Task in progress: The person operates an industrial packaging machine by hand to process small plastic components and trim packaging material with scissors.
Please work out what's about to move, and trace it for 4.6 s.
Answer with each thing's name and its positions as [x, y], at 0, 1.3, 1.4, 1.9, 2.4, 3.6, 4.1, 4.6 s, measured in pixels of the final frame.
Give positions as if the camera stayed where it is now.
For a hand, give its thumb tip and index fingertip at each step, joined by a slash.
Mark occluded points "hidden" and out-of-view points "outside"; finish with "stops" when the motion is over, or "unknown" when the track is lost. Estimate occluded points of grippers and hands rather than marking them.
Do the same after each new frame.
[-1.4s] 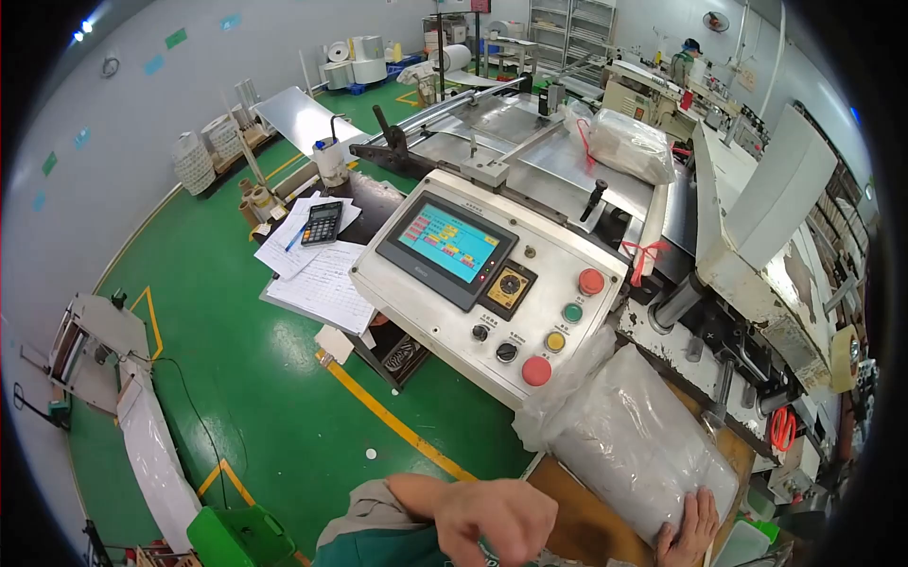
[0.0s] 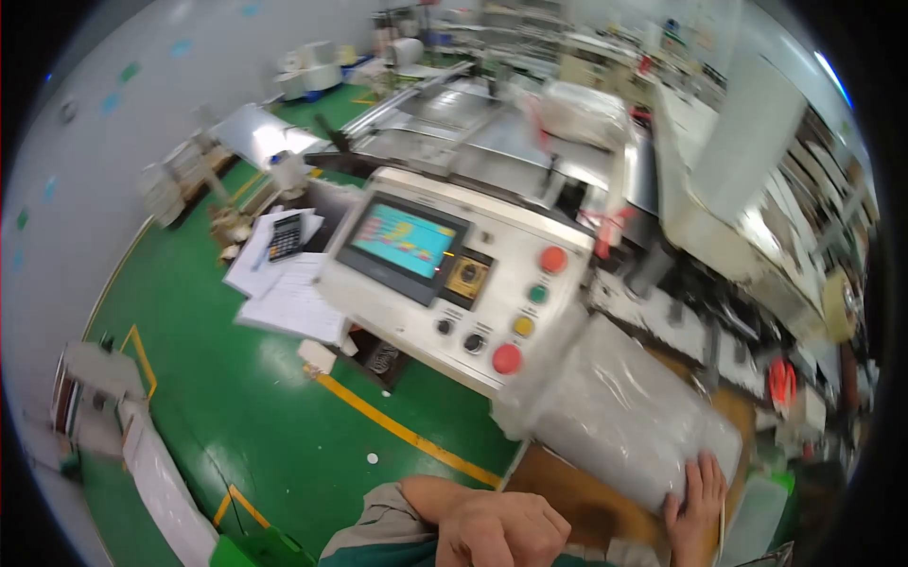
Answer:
plastic-wrapped white bundle: [631, 418] [632, 417] [627, 425] [620, 488] [617, 495] [624, 505] stops
right hand: [669, 496]/[693, 463] [642, 491]/[679, 452] [639, 498]/[675, 458] [637, 559]/[664, 530] [655, 553]/[659, 543] [713, 514]/[706, 502] [741, 355]/[734, 349] [704, 363]/[698, 366]

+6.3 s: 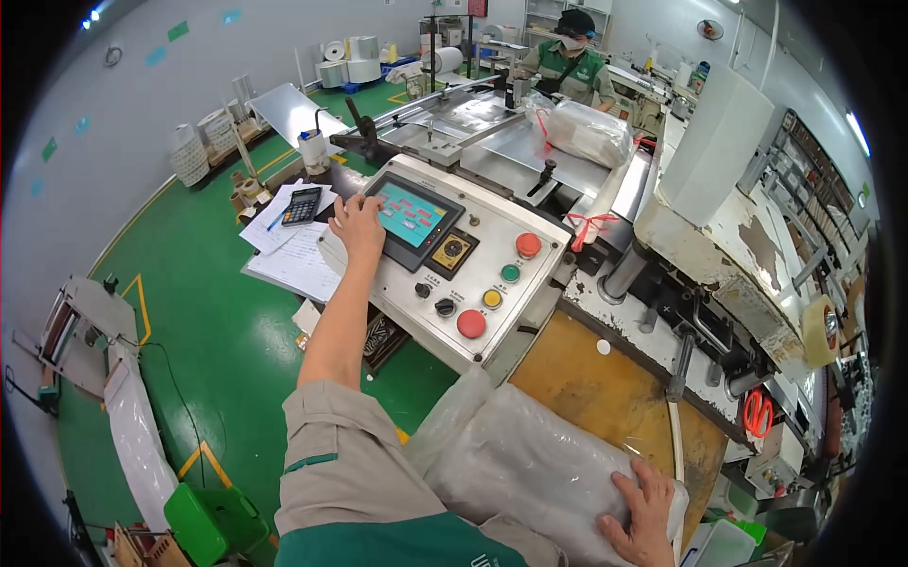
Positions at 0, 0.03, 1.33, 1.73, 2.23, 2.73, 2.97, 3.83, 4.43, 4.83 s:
steel plate with slot handle: hidden hidden hidden hidden [705, 350] [684, 330] [685, 332] [698, 339] [721, 374] [720, 373]
left hand: [373, 212]/[377, 208] [374, 213]/[378, 209] [373, 224]/[381, 212] [357, 220]/[361, 208] [542, 258]/[536, 264] [664, 300]/[665, 314] [663, 298]/[664, 313] [662, 326]/[660, 341] [657, 430]/[645, 420] [668, 418]/[665, 405]
right hand: [604, 521]/[618, 476] [604, 521]/[618, 476] [599, 523]/[617, 481] [599, 521]/[616, 479] [690, 433]/[690, 414] [706, 332]/[698, 338] [704, 332]/[698, 344] [706, 355]/[697, 372] [690, 425]/[676, 441] [669, 417]/[669, 416]

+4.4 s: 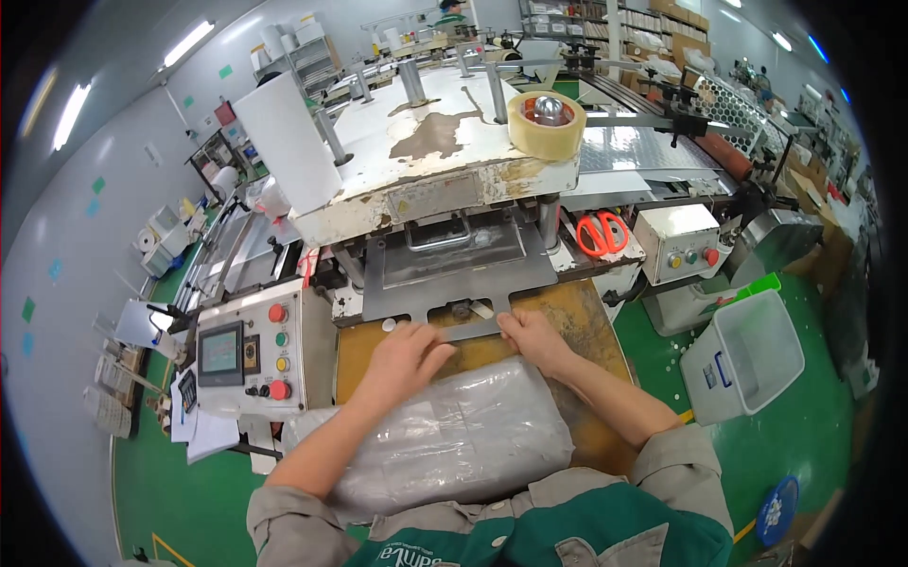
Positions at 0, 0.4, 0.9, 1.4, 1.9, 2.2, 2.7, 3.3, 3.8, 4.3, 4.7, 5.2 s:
steel plate with slot handle: [454, 265] [457, 264] [465, 297] [465, 314] [475, 342] [480, 343] [486, 338] [486, 331] [487, 331] [498, 326] [503, 326] [507, 325]
left hand: [449, 351]/[437, 351] [460, 332]/[455, 324] [479, 409]/[460, 387] [494, 451]/[471, 413] [509, 486]/[478, 449] [490, 417]/[481, 405] [457, 280]/[459, 274] [454, 279]/[456, 275] stops
right hand: [500, 315]/[506, 335] [472, 327]/[478, 324] [486, 389]/[493, 379] [497, 421]/[501, 407] [501, 458]/[512, 444] [515, 471]/[523, 463] [534, 467]/[529, 466] [538, 471]/[530, 469] stops

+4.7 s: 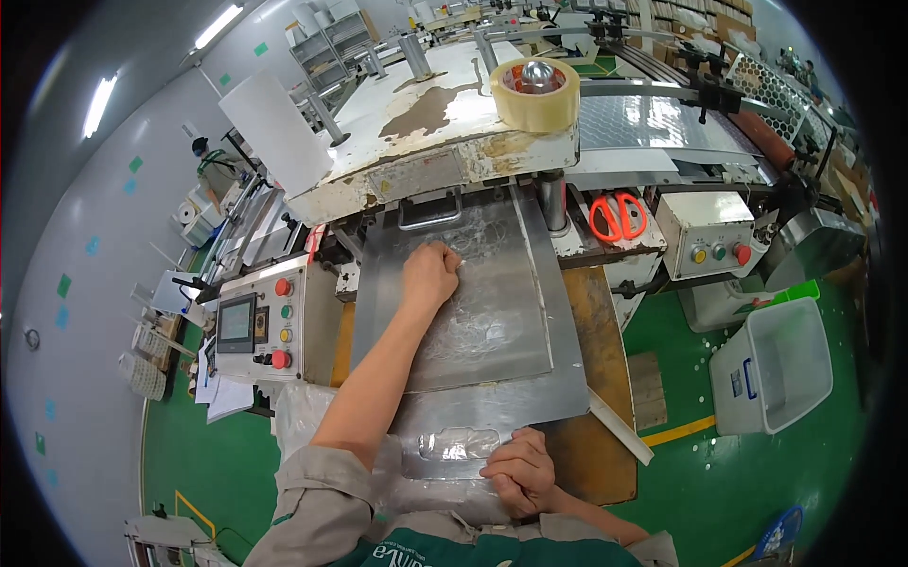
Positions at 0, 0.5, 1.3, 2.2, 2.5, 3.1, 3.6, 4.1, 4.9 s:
left hand: [454, 256]/[446, 258] [455, 261]/[449, 261] [453, 254]/[446, 252] [468, 265]/[462, 269] [454, 265]/[455, 272] [448, 251]/[441, 254] [458, 267]/[459, 262] stops

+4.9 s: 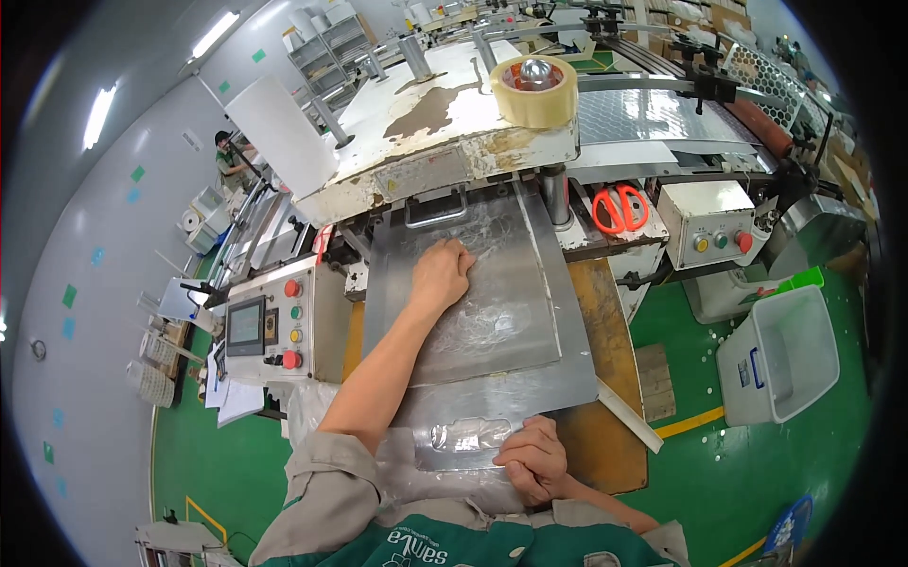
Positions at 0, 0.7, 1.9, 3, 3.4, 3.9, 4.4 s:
left hand: [465, 259]/[459, 258] [489, 263]/[472, 246] [412, 262]/[410, 266] [406, 268]/[407, 266] [408, 268]/[408, 265] [410, 271]/[414, 264] [411, 274]/[415, 268]
right hand: [506, 466]/[500, 462] [505, 467]/[499, 463] [479, 294]/[475, 266] [478, 243]/[477, 237] [474, 236]/[470, 234] [477, 236]/[470, 236] [484, 239]/[475, 236]

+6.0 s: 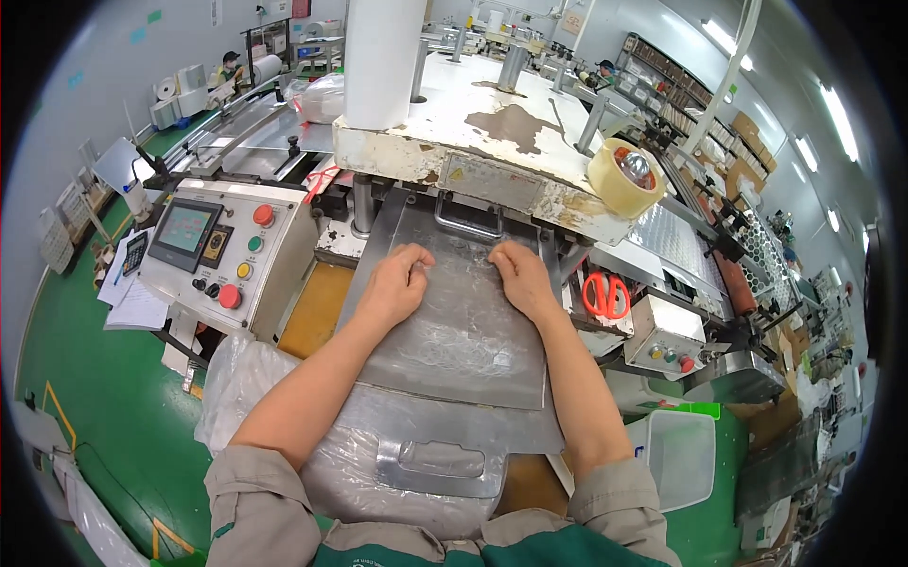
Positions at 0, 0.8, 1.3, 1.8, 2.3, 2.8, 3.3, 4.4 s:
scrap of clear tape: [490, 257] [501, 251] [490, 254] [486, 255] [484, 254] [488, 258] [500, 243] [581, 309]
left hand: [418, 268]/[427, 263] [421, 266]/[426, 262] [465, 254]/[467, 251] [464, 257]/[464, 255] [467, 252]/[458, 251] [480, 258]/[470, 267] [502, 222]/[502, 234] [580, 307]/[572, 290]
right hand: [495, 256]/[497, 254] [512, 246]/[514, 250] [503, 248]/[507, 250] [501, 247]/[504, 249] [500, 246]/[504, 247] [500, 247]/[504, 248] [499, 245]/[501, 245] [592, 321]/[594, 317]

